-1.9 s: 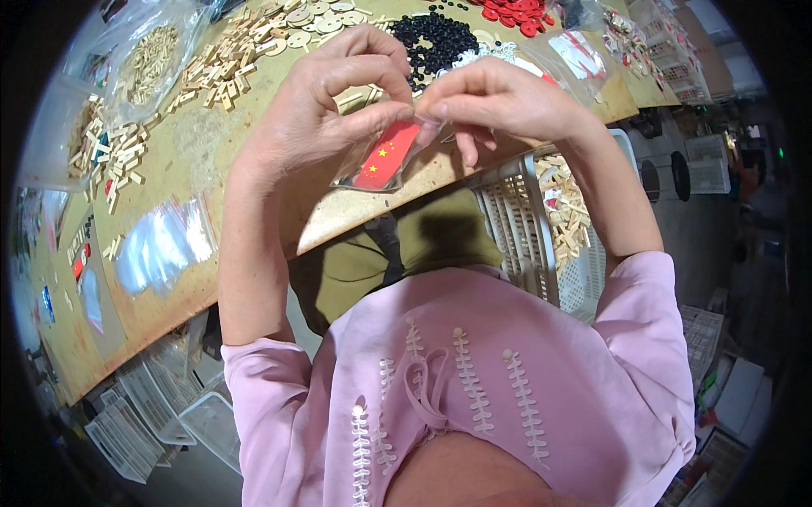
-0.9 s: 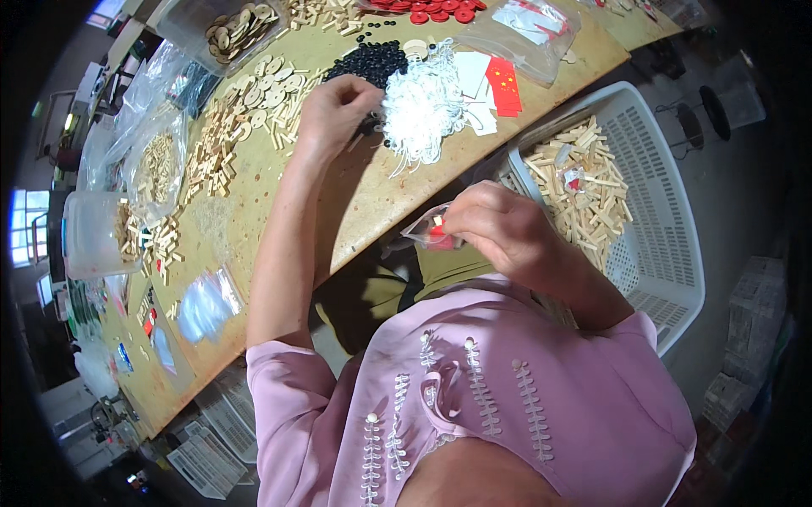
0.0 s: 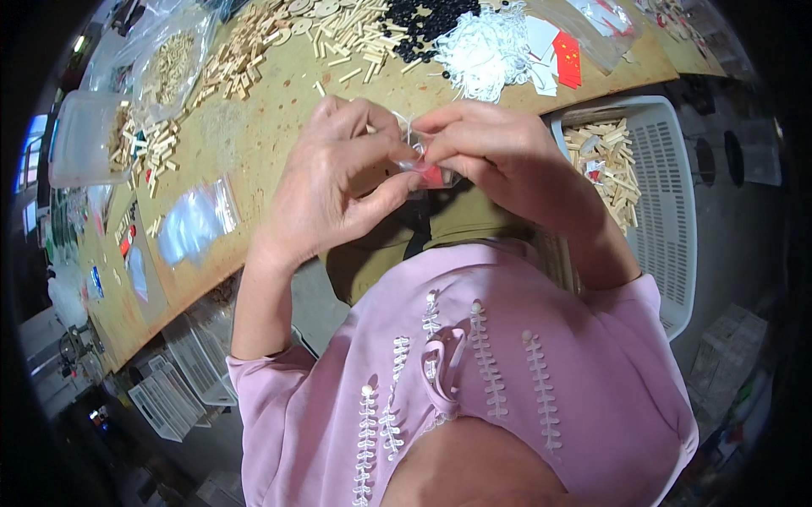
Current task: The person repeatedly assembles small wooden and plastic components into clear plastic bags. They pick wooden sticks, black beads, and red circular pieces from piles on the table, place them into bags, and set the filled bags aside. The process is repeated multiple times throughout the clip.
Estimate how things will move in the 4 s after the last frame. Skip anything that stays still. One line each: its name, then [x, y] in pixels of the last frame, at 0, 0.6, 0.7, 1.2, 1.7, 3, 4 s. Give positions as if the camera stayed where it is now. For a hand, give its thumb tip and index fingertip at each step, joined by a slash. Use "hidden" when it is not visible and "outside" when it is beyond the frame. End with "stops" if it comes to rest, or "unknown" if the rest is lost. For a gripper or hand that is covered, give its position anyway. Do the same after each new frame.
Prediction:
clear zip bag with parts: [428, 167] [368, 162] [369, 163] [369, 155] [370, 159] [385, 190] hidden
red flag sticker with yellow stars: [430, 176] [379, 174] [375, 173] [363, 165] [382, 175] hidden hidden
white string: [406, 129] [364, 143] hidden hidden hidden hidden hidden
left hand: [411, 182]/[406, 155] [373, 186]/[357, 144] [377, 189]/[365, 149] [334, 143]/[342, 136] [374, 142]/[373, 139] [375, 172]/[363, 145] [224, 212]/[215, 223]
right hand: [447, 160]/[435, 157] [403, 155]/[388, 153] [391, 153]/[378, 152] [386, 116]/[376, 103] [386, 124]/[383, 125] [397, 191]/[381, 137] [449, 163]/[442, 169]

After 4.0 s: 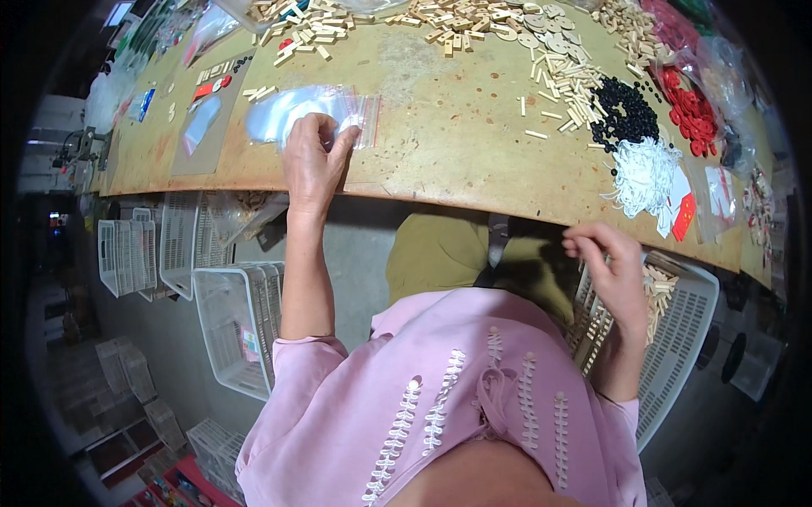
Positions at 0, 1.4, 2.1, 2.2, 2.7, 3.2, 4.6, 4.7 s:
small clear zip bag: [324, 117] [508, 191] [513, 176] [523, 184] [491, 199] [500, 266] [530, 209] [529, 208]
left hand: [349, 129]/[330, 132] [503, 209]/[497, 192] [498, 205]/[501, 202] [503, 221]/[504, 215] [419, 161]/[435, 136] [309, 57]/[320, 44] [438, 44]/[432, 32] [437, 43]/[431, 32]
right hand: [580, 237]/[571, 236] [512, 192]/[506, 205] [522, 196]/[515, 219] [535, 195]/[525, 215] [529, 235]/[518, 224] [524, 278]/[518, 272] [547, 234]/[546, 221] [546, 233]/[544, 221]

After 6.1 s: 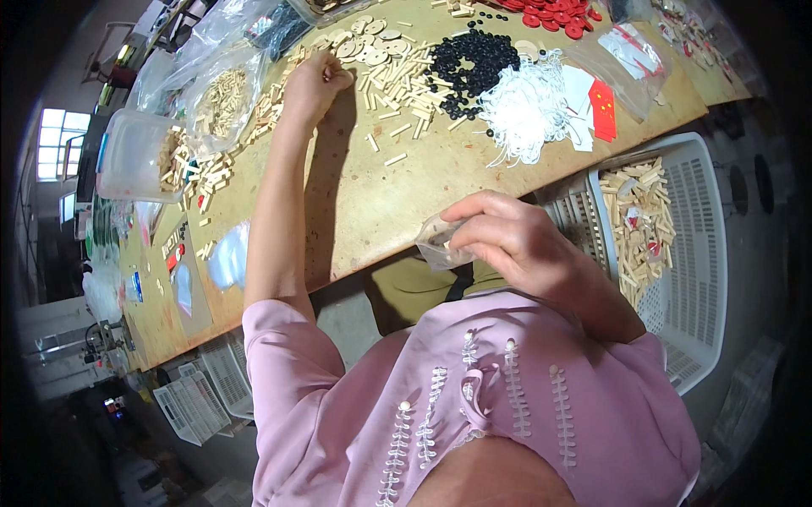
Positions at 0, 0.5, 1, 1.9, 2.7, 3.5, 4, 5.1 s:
small clear zip bag: [441, 242] [433, 236] [449, 241] [443, 233] [497, 225] [499, 234] [485, 240] [478, 208]
bunch of short wooden dowels: hidden hidden [392, 119] [437, 187] hidden hidden hidden hidden
handful of black beads: hidden hidden hidden hidden [466, 53] [426, 52] [437, 90] [465, 146]
left hand: [344, 80]/[335, 73] [401, 162]/[395, 146] [399, 133]/[391, 131] [428, 195]/[424, 190] [485, 69]/[476, 41] [403, 27]/[446, 30] [397, 60]/[458, 51] [406, 80]/[501, 101]
right hand: [469, 248]/[457, 245] [461, 243]/[447, 239] [470, 243]/[463, 242] [465, 234]/[457, 232] [518, 226]/[512, 222] [515, 232]/[514, 226] [507, 232]/[503, 228] [489, 205]/[481, 201]

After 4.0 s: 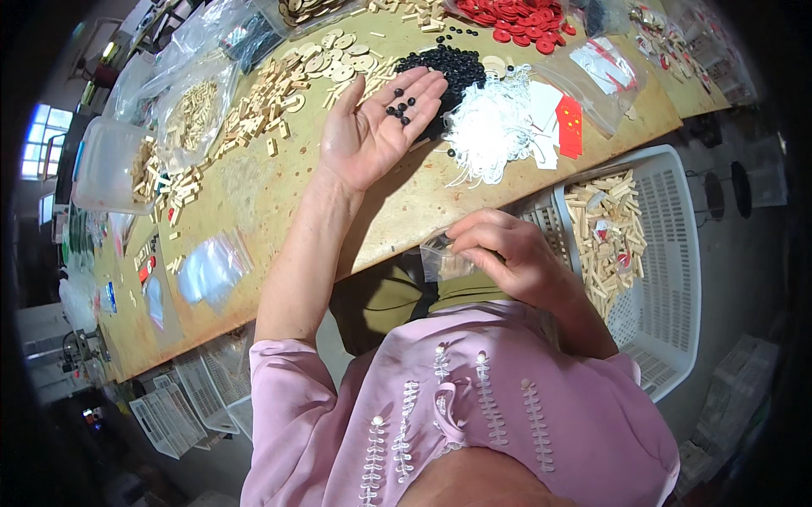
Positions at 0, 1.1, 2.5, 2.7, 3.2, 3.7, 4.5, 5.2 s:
small clear zip bag: [444, 260] [435, 229] [456, 242] [469, 229] [461, 221] [478, 205] [480, 202] [414, 230]
handful of black beads: [400, 108] [421, 168] hidden hidden hidden hidden hidden hidden
bunch of wooden blocks: hidden hidden hidden hidden hidden [393, 44] [413, 53] [389, 186]
left hand: [361, 77]/[423, 68] [363, 102]/[460, 122] [441, 154]/[443, 143] [433, 157]/[434, 146] [428, 167]/[429, 157] [410, 49]/[408, 31] [393, 48]/[406, 41] [391, 197]/[397, 171]
right hand: [466, 252]/[462, 248] [447, 226]/[439, 222] [477, 242]/[473, 237] [488, 231]/[485, 226] [484, 225]/[482, 222] [502, 204]/[499, 197] [503, 199]/[498, 190] [425, 221]/[416, 216]

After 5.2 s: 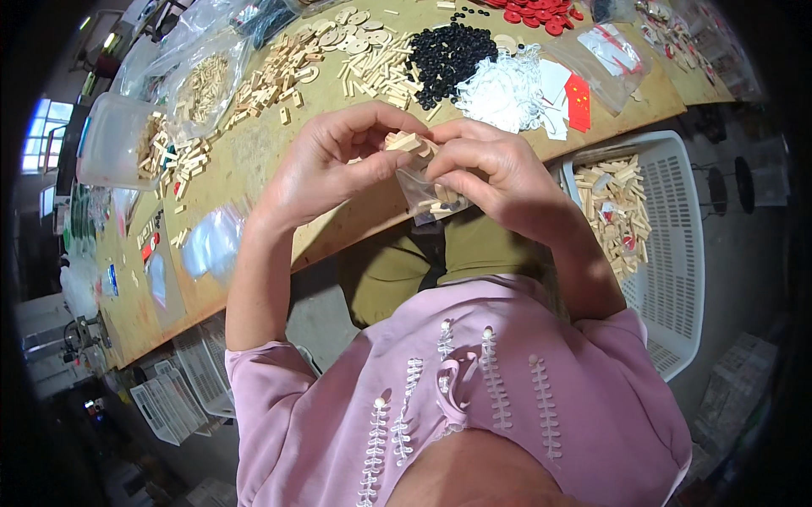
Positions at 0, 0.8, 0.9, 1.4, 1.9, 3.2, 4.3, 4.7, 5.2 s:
small clear zip bag: [430, 190] [425, 198] [430, 200] [475, 195] [469, 179] [456, 182] [496, 184] [522, 159] [503, 187]
bunch of wooden blocks: [407, 143] [426, 206] [430, 201] [468, 199] [472, 191] [458, 191] hidden hidden hidden
small wooden block: hidden hidden [456, 144] [453, 122] [407, 111] [379, 156] hidden hidden hidden
short thick wooden piece: hidden hidden hidden hidden hidden hidden [434, 4] [489, 47] [512, 178]
left hand: [410, 154]/[415, 130] [404, 174]/[413, 156] [401, 170]/[407, 152] [448, 131]/[441, 128] [392, 116]/[392, 105] [368, 166]/[366, 151] [429, 13]/[427, 3] [483, 52]/[483, 39] [500, 189]/[518, 167]
right hand: [441, 181]/[433, 176] [443, 199]/[432, 192] [454, 216]/[444, 212] [502, 196]/[495, 193] [479, 143]/[470, 143] [491, 172]/[481, 173] [520, 199]/[520, 191] [543, 174]/[539, 167] [514, 207]/[514, 201]

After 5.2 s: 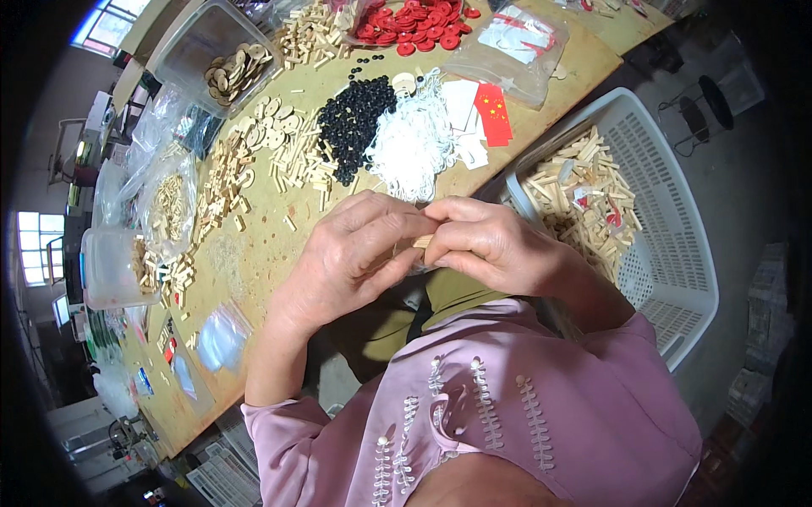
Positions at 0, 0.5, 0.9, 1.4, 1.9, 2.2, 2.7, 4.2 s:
small clear zip bag: [419, 251] [394, 226] [348, 195] [327, 173] [330, 175] [324, 183] [327, 182] [328, 200]
red plastic disc: hidden hidden [453, 32] [416, 33] [329, 126] [323, 179] [320, 168] [330, 190]
red flag sticker with yellow stars: [492, 114] [492, 114] [492, 114] [492, 114] [492, 114] [492, 114] [497, 117] [381, 75]
left hand: [416, 254]/[424, 230] [367, 209]/[361, 209] [329, 194]/[328, 200] [325, 194]/[319, 190] [333, 194]/[323, 187] [320, 191]/[314, 181] [315, 186]/[308, 178] [326, 201]/[320, 195]
right hand: [440, 263]/[436, 258] [439, 121]/[427, 113] [448, 44]/[445, 24] [402, 37]/[401, 34] [315, 120]/[313, 116] [324, 122]/[319, 113] [488, 117]/[487, 89] [419, 51]/[419, 54]

